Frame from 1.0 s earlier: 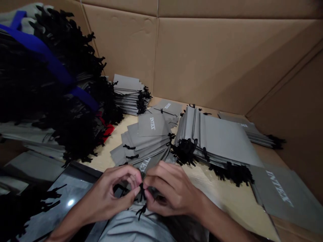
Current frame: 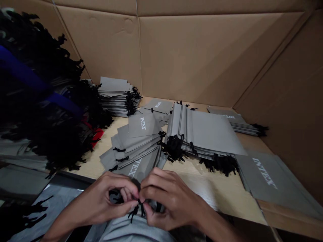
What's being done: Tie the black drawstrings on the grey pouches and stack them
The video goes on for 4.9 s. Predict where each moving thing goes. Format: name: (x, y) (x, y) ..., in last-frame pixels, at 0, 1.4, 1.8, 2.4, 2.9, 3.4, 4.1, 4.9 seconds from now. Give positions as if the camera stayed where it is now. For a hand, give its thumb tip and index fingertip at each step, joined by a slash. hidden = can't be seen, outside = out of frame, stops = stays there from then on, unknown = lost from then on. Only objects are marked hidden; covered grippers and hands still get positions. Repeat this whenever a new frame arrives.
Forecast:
grey drawstring pouch: (141, 167) (138, 164) (134, 172) (126, 168) (128, 168) (128, 168) (131, 165) (132, 166)
left hand: (135, 202)/(137, 202) (131, 187)/(133, 181) (124, 190)/(126, 184) (116, 190)/(119, 189) (118, 194)/(116, 179) (111, 190)/(111, 194) (115, 191)/(122, 187) (119, 186)/(118, 175)
right hand: (147, 202)/(141, 200) (138, 190)/(134, 187) (134, 191)/(128, 174) (128, 182)/(130, 185) (130, 182)/(130, 184) (130, 180)/(131, 182) (128, 181)/(134, 184) (124, 186)/(130, 179)

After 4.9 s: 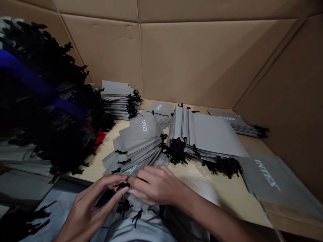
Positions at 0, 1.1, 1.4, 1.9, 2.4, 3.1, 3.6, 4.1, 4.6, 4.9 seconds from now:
left hand: (123, 190)/(122, 179) (125, 195)/(128, 182) (125, 192)/(126, 194) (121, 190)/(123, 191) (121, 188)/(125, 172) (125, 186)/(133, 177) (128, 217)/(131, 199) (128, 208)/(138, 202) (126, 206)/(139, 199) (120, 207)/(138, 201)
right hand: (129, 191)/(135, 183) (134, 186)/(136, 185) (133, 190)/(137, 188) (133, 182)/(134, 182) (150, 191)/(145, 191) (150, 204)/(142, 201) (147, 197)/(141, 192) (147, 199)/(141, 192) (146, 208)/(143, 207) (146, 210)/(144, 206)

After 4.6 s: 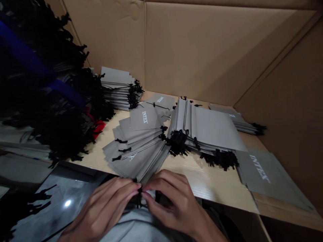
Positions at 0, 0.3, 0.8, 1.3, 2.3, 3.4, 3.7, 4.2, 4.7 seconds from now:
grey drawstring pouch: (149, 165) (149, 164) (148, 165) (148, 164) (148, 160) (147, 158) (146, 158) stops
left hand: (126, 191)/(139, 185) (121, 192)/(138, 187) (131, 193)/(141, 191) (134, 192)/(139, 192) (136, 190)/(139, 192) (132, 185)/(141, 188) (130, 183)/(138, 184) (130, 176)/(135, 180) (131, 179)/(135, 184)
right hand: (146, 193)/(144, 192) (146, 195)/(144, 191) (149, 196)/(145, 193) (149, 194)/(144, 194) (151, 190)/(145, 190) (144, 186)/(140, 186) (144, 186)/(137, 186) (141, 182)/(134, 182) (141, 184)/(134, 185)

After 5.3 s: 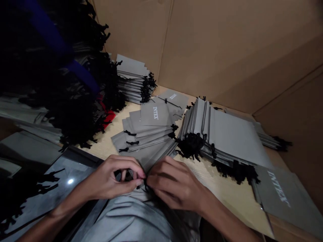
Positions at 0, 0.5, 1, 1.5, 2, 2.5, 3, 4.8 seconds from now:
grey drawstring pouch: (154, 154) (155, 154) (153, 155) (151, 155) (145, 153) (136, 154) (133, 152) (138, 155)
left hand: (141, 178)/(143, 180) (138, 182)/(141, 184) (142, 178)/(139, 174) (142, 169)/(138, 169) (128, 171)/(132, 164) (119, 164)/(128, 156) (117, 165)/(129, 152) unknown
right hand: (153, 184)/(146, 184) (155, 185)/(146, 185) (150, 180)/(145, 178) (148, 174)/(144, 172) (137, 171)/(137, 164) (129, 164)/(129, 154) (130, 160)/(127, 159) (135, 172)/(138, 173)

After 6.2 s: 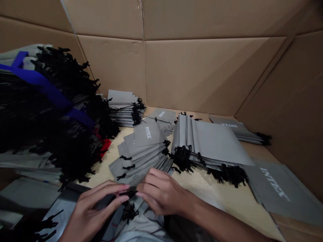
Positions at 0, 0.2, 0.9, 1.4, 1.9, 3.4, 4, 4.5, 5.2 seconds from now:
grey drawstring pouch: (136, 180) (136, 180) (135, 180) (140, 182) (145, 182) stops
grey drawstring pouch: hidden hidden hidden (153, 186) (160, 188) (162, 185) (162, 185) (159, 183) (158, 181)
left hand: (125, 196)/(129, 191) (126, 198)/(131, 193) (127, 200)/(130, 195) (141, 208)/(144, 209) (146, 207)/(151, 209) (155, 213)/(156, 214) (153, 212)/(154, 221) (146, 214)/(149, 213) (143, 213)/(147, 212)
right hand: (139, 196)/(138, 195) (139, 195)/(137, 194) (138, 198)/(135, 196) (147, 203)/(144, 197) (164, 220)/(162, 218) (164, 218)/(164, 215) (164, 217)/(161, 216) (162, 215)/(156, 213) (159, 217)/(154, 212)

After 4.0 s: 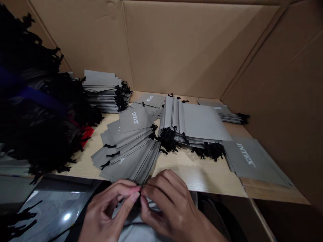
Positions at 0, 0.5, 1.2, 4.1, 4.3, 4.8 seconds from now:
grey drawstring pouch: (144, 167) (142, 165) (141, 164) (131, 154) (129, 156) (129, 157)
left hand: (135, 193)/(136, 200) (128, 195)/(131, 193) (126, 194)/(130, 193) (121, 177)/(119, 178) stops
right hand: (145, 195)/(141, 195) (144, 193)/(137, 193) (140, 196)/(136, 192) (127, 178)/(126, 177) (127, 181)/(124, 178) (127, 177)/(122, 175)

